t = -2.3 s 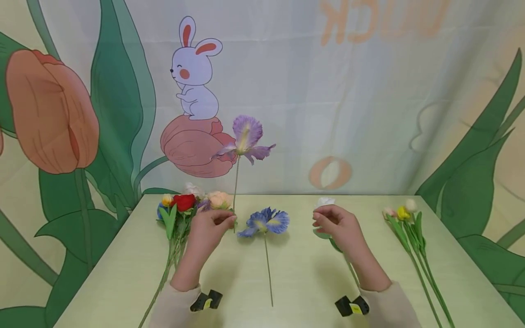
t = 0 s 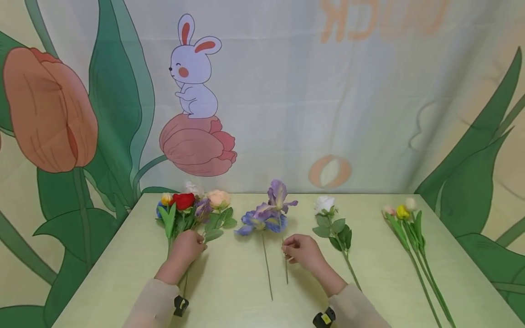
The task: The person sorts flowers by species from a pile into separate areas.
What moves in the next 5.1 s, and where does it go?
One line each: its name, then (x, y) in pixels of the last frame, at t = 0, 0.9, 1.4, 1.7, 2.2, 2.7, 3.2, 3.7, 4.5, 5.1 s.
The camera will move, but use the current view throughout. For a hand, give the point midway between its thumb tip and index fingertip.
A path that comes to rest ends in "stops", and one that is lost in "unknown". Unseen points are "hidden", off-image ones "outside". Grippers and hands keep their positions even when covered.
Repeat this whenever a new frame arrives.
purple iris: (278, 202) (285, 216) stops
peach rose: (218, 200) (226, 201) (222, 177) (219, 167) (221, 157) (239, 154) (259, 152) (266, 148) (328, 179) (350, 199)
left hand: (210, 237) (204, 241) (213, 230) (217, 222) (226, 219) (252, 223) (270, 223) (275, 222) (193, 235) (182, 245)
right hand: (282, 241) (283, 251) (283, 251) (284, 247) (293, 236) (286, 237) (270, 236) (278, 231) (348, 244) (363, 251)

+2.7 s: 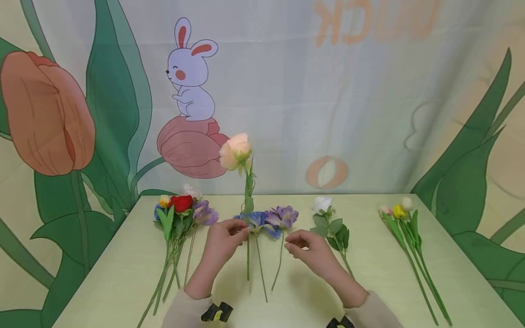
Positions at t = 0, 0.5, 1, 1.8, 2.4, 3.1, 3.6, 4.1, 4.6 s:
peach rose: (236, 155) (256, 153) (262, 149) (325, 179) (347, 199) (340, 200) stops
red rose: (181, 203) (181, 203) (181, 203) (181, 203) (181, 203) (181, 203) (183, 202) (183, 196) (183, 164)
left hand: (250, 224) (268, 224) (272, 223) (191, 236) (180, 246) (180, 247) (181, 251) (176, 241) (184, 222)
right hand: (284, 237) (268, 236) (275, 231) (346, 244) (361, 251) (353, 255) (351, 255) (352, 255) (360, 241)

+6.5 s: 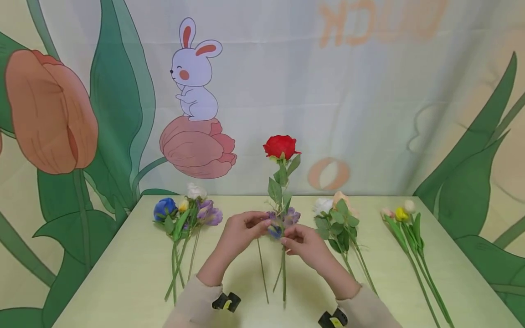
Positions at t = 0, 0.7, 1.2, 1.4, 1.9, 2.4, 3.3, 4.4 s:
red rose: (281, 149) (325, 173) (340, 188) (336, 190) (337, 191) (336, 191) (326, 193) (317, 199)
white rose: (196, 191) (196, 191) (196, 191) (196, 191) (195, 191) (196, 187) (190, 152) (211, 143)
left hand: (269, 215) (217, 227) (185, 233) (186, 236) (187, 241) (187, 237) (195, 217) (208, 217)
right hand: (281, 233) (328, 247) (342, 250) (342, 252) (341, 253) (339, 252) (335, 254) (334, 245)

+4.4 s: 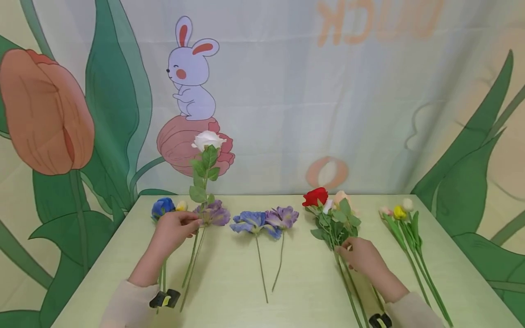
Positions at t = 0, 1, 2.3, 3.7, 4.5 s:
white rose: (208, 142) (262, 121) (297, 137) (329, 186) (330, 185)
left hand: (206, 217) (262, 211) (240, 216) (190, 239) (202, 247)
right hand: (332, 244) (282, 220) (309, 224) (344, 242) (350, 242)

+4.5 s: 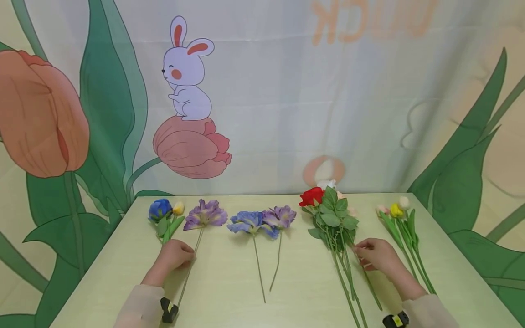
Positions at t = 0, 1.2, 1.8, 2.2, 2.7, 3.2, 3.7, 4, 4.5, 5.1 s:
purple iris: (206, 215) (238, 159) (260, 156) (260, 159) (264, 184) (266, 201) stops
yellow and white tulip: (178, 209) (178, 209) (178, 209) (178, 209) (178, 209) (178, 209) (178, 209) (178, 209) (179, 208) (183, 184)
left hand: (199, 248) (240, 213) (263, 213) (261, 214) (220, 228) (179, 237) (165, 253) (168, 256) (167, 254) (171, 242)
right hand: (347, 241) (295, 223) (263, 231) (263, 233) (268, 245) (270, 250) (267, 255) (267, 255) (269, 254) (289, 244)

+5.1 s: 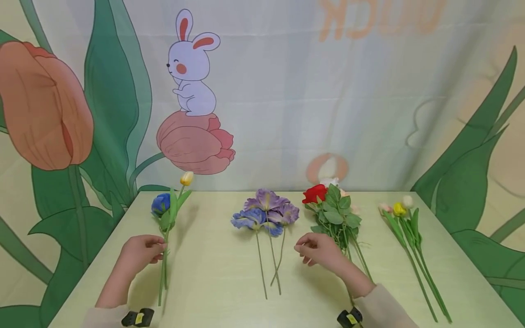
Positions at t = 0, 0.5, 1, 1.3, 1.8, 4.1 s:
yellow and white tulip: (187, 179) (234, 147) (270, 139) (269, 130) (294, 132) hidden
left hand: (174, 238) (222, 228) (259, 227) (266, 222) (241, 219) (171, 241)
right hand: (292, 242) (288, 240) (266, 239) (265, 235) (303, 227) unknown

